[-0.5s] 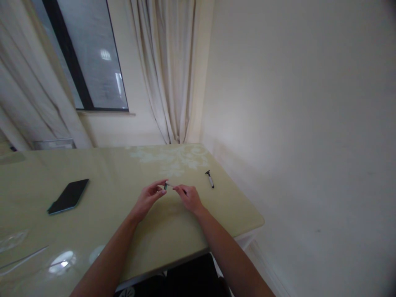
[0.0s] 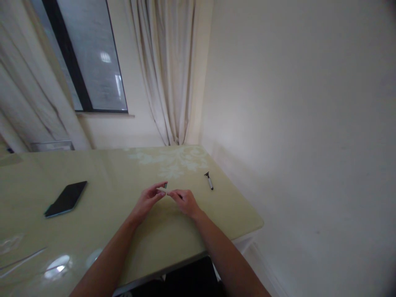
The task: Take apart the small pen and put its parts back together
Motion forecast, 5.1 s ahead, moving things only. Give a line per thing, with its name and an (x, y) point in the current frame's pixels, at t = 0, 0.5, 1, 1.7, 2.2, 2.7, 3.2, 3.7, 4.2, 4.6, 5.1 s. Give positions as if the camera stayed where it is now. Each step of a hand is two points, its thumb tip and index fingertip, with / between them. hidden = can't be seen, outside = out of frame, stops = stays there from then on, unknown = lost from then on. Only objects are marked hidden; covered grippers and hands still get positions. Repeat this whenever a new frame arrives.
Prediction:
thin pen-like brush with dark tip: (173, 195) (176, 187) (173, 191) (175, 190) (173, 193) (175, 190) (184, 185) (184, 186) (182, 185) (182, 186) (175, 191)
left hand: (166, 192)/(167, 182) (164, 190)/(165, 181) (165, 192)/(166, 182) (165, 192)/(166, 182) (165, 191)/(167, 182) (166, 192)/(168, 185) (168, 197)/(173, 190) (169, 196)/(174, 190) (167, 188)/(169, 185) (172, 194)/(170, 181) (168, 190)/(167, 181)
right hand: (171, 191)/(169, 196) (173, 188)/(173, 196) (172, 190)/(171, 197) (173, 189)/(172, 196) (173, 190)/(171, 196) (172, 190)/(172, 197) (174, 189)/(176, 194) (173, 191)/(179, 194) (173, 191)/(174, 193) stops

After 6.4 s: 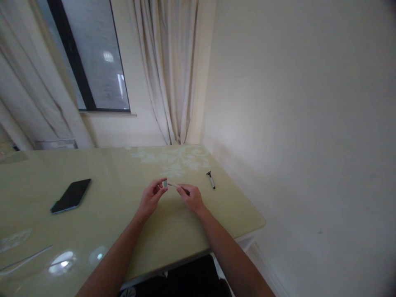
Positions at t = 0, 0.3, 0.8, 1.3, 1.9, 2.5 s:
thin pen-like brush with dark tip: (178, 187) (179, 186) (180, 186) (177, 189) (178, 188) (193, 175)
right hand: (176, 188)/(173, 187) (177, 188)/(174, 186) (177, 188)/(174, 187) (175, 190)/(173, 190) (176, 188)/(174, 190) (194, 176)/(191, 183)

